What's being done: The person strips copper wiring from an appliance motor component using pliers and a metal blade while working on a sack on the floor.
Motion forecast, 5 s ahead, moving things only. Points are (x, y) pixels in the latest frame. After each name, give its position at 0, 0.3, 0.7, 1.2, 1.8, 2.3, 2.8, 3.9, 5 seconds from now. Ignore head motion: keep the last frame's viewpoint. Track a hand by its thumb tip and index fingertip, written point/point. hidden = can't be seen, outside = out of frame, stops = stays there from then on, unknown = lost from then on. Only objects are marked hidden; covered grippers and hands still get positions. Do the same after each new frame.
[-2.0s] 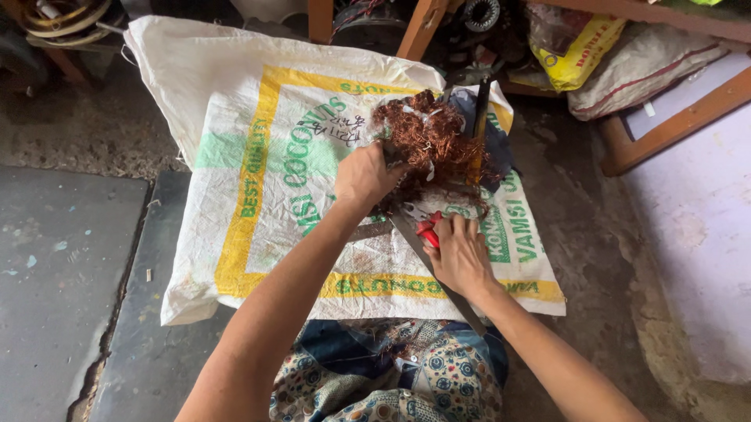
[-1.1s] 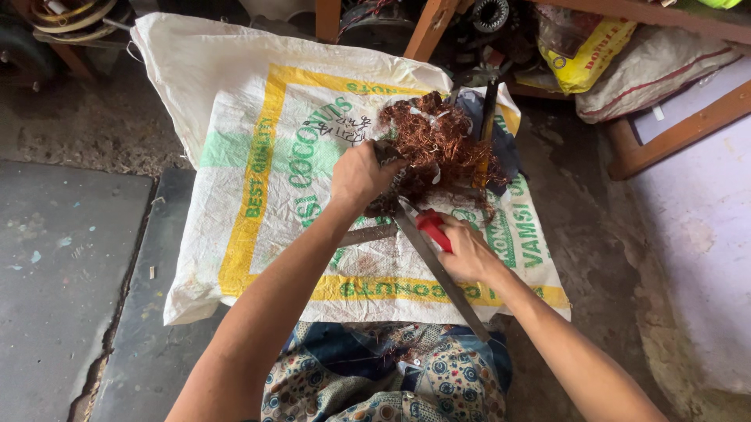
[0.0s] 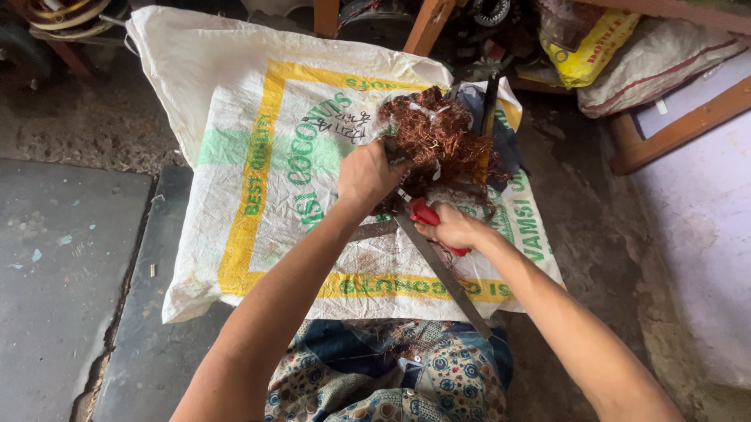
round motor stator with copper windings: (388, 178) (388, 179) (389, 178) (388, 178) (392, 179) (395, 186) (382, 171) (361, 182) (361, 181)
red-handled pliers: (425, 213) (426, 211) (424, 209) (424, 212) (462, 220) (471, 221) stops
long flat metal blade: (441, 270) (441, 270) (441, 270) (441, 270) (441, 270) (445, 258) (457, 246) (497, 220) (469, 241)
left hand: (413, 166)/(380, 164) (410, 163)/(376, 167) (413, 160)/(382, 161) (410, 162)/(378, 161) (404, 158)/(374, 155) (408, 160)/(364, 112) (397, 193)/(372, 164) (362, 147)/(349, 168) (367, 154)/(354, 173)
right hand: (416, 229)/(430, 222) (411, 229)/(437, 232) (407, 235)/(439, 228) (419, 232)/(436, 229) (463, 229)/(475, 220) (432, 257)/(449, 230) (456, 253)/(456, 229) (464, 222)/(462, 202) (448, 240)/(455, 235)

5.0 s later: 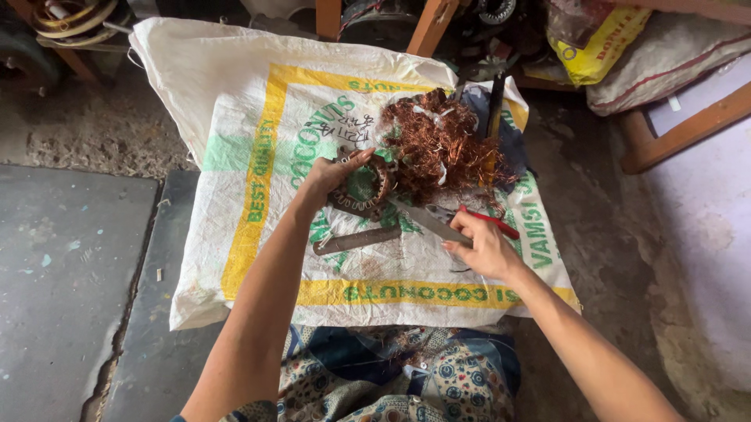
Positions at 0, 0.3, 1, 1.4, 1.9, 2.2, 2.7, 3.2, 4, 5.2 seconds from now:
red-handled pliers: (475, 220) (475, 220) (475, 220) (475, 220) (475, 220) (475, 220) (475, 220) (475, 220) (456, 225) (436, 220)
long flat metal blade: (469, 244) (478, 243) (469, 247) (466, 251) (498, 237) (483, 221) (492, 230) (451, 249) (439, 257) (439, 257)
left hand: (365, 157)/(353, 177) (363, 156)/(350, 178) (362, 161)/(349, 179) (368, 152)/(365, 162) (397, 163)/(354, 178) (390, 157)/(361, 179) (380, 160)/(353, 176) (385, 151)/(354, 169) (380, 151)/(356, 173) (388, 158)/(361, 174)
right hand: (448, 243)/(455, 238) (455, 235)/(457, 231) (443, 243)/(444, 237) (445, 245)/(444, 240) (479, 229)/(479, 217) (484, 220)/(471, 213) (459, 213)/(467, 221) (426, 242)/(433, 246) (456, 237)/(457, 229) (458, 247)/(444, 238)

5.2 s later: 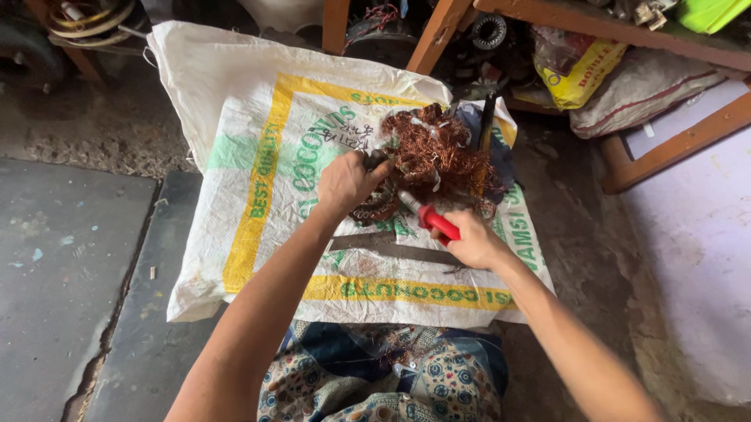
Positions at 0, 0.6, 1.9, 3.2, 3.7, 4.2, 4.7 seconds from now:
left hand: (390, 162)/(363, 176) (398, 173)/(369, 180) (404, 175)/(375, 183) (393, 194)/(366, 185) (385, 187)/(367, 182) (391, 187)/(364, 187) (399, 192)/(366, 188)
right hand: (453, 248)/(440, 240) (467, 252)/(455, 238) (473, 235)/(460, 232) (461, 252)/(447, 231) (449, 245)/(441, 227) (463, 248)/(452, 242) (472, 229)/(465, 228)

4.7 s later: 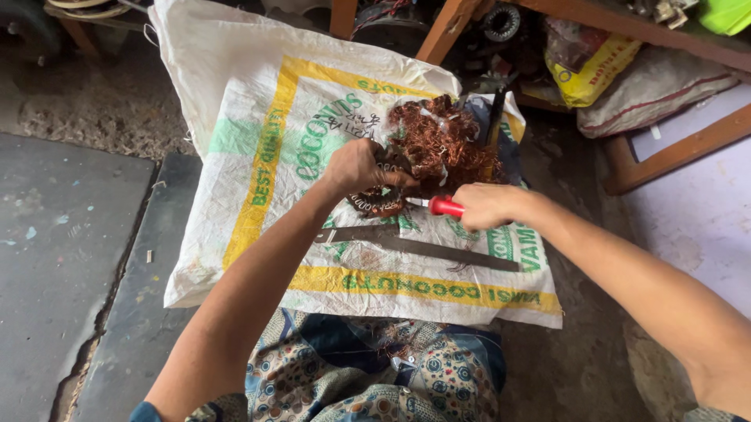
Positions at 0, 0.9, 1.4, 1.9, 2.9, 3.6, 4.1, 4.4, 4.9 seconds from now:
round motor stator with copper windings: (378, 185) (378, 191) (367, 176) (367, 172) (375, 184) (377, 183) (370, 177) (368, 181) (380, 180)
red-handled pliers: (444, 206) (448, 215) (431, 214) (425, 210) (457, 214) (448, 212) (442, 215) (436, 225) (435, 223)
left hand: (406, 186)/(372, 180) (402, 194)/(378, 183) (384, 163)/(361, 168) (367, 136)/(365, 159) (395, 160)/(370, 175) (400, 164)/(363, 173) (386, 162)/(373, 170) (389, 162)/(367, 172) (408, 155)/(376, 169)
right hand: (477, 226)/(470, 225) (469, 233)/(462, 207) (452, 236)/(443, 221) (444, 228)/(438, 212) (482, 235)/(473, 224) (467, 231)/(447, 229) (437, 223)/(436, 233) (434, 234)/(425, 235) (456, 244)/(442, 230)

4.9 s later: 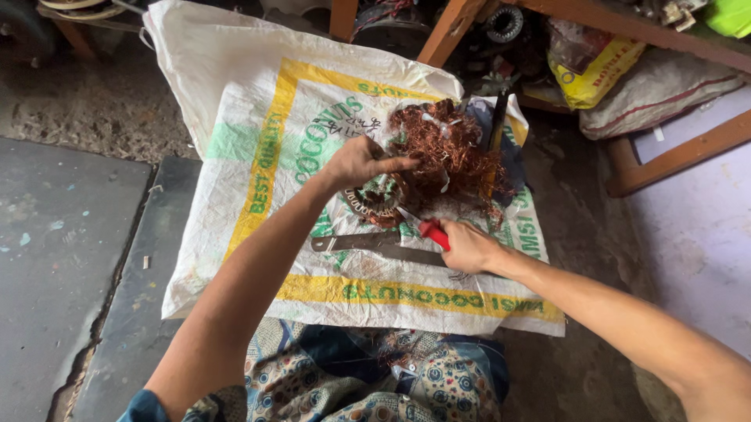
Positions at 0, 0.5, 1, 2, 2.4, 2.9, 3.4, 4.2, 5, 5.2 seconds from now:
red-handled pliers: (433, 232) (426, 220) (422, 211) (445, 223) (445, 224) (451, 225) (452, 227) (420, 225) (453, 228) (454, 218)
left hand: (406, 165)/(373, 179) (386, 144)/(377, 162) (372, 141)/(376, 148) (399, 175)/(361, 184) (394, 166)/(361, 179) (399, 163)/(380, 173) (411, 187)/(399, 181) (381, 162)/(383, 160) (400, 177)/(384, 176) (408, 180)/(392, 178)
right hand: (455, 253)/(441, 239) (443, 233)/(442, 217) (432, 221)/(437, 199) (458, 241)/(444, 239) (439, 232)/(447, 248) (466, 244)/(455, 211) (459, 255)/(459, 243) (431, 234)/(435, 206) (483, 259)/(462, 236) (483, 252)/(458, 237)

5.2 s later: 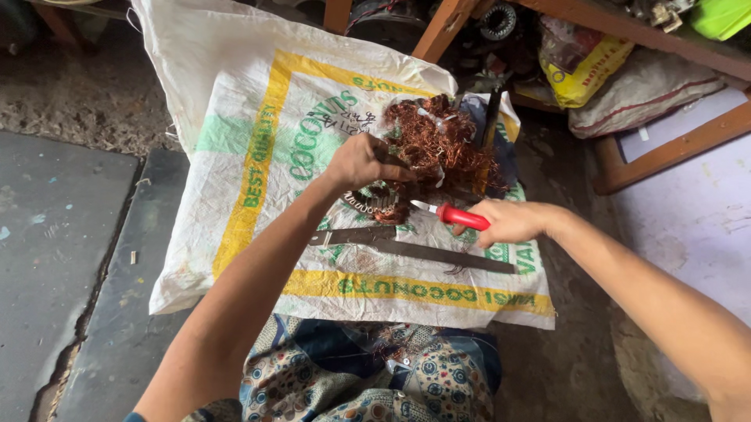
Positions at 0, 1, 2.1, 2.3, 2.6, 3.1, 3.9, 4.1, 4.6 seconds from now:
round motor stator with copper windings: (375, 186) (377, 187) (382, 182) (388, 184) (389, 181) (393, 188) (383, 178) (377, 170) (383, 172)
red-handled pliers: (455, 216) (450, 221) (464, 232) (480, 209) (456, 199) (436, 191) (442, 208) (440, 237) (457, 232)
left hand: (411, 178)/(394, 175) (415, 179)/(397, 175) (407, 152)/(371, 164) (414, 156)/(378, 166) (415, 157)/(382, 167) (431, 164)/(400, 163) (424, 162)/(394, 165) (413, 144)/(387, 154) (408, 142)/(374, 154)
right hand: (484, 250)/(460, 235) (457, 241)/(449, 238) (472, 257)/(463, 246) (500, 247)/(488, 233) (489, 226)/(490, 218) (470, 200)/(474, 197) (475, 220)/(456, 208) (463, 246)/(454, 239) (464, 255)/(456, 249)

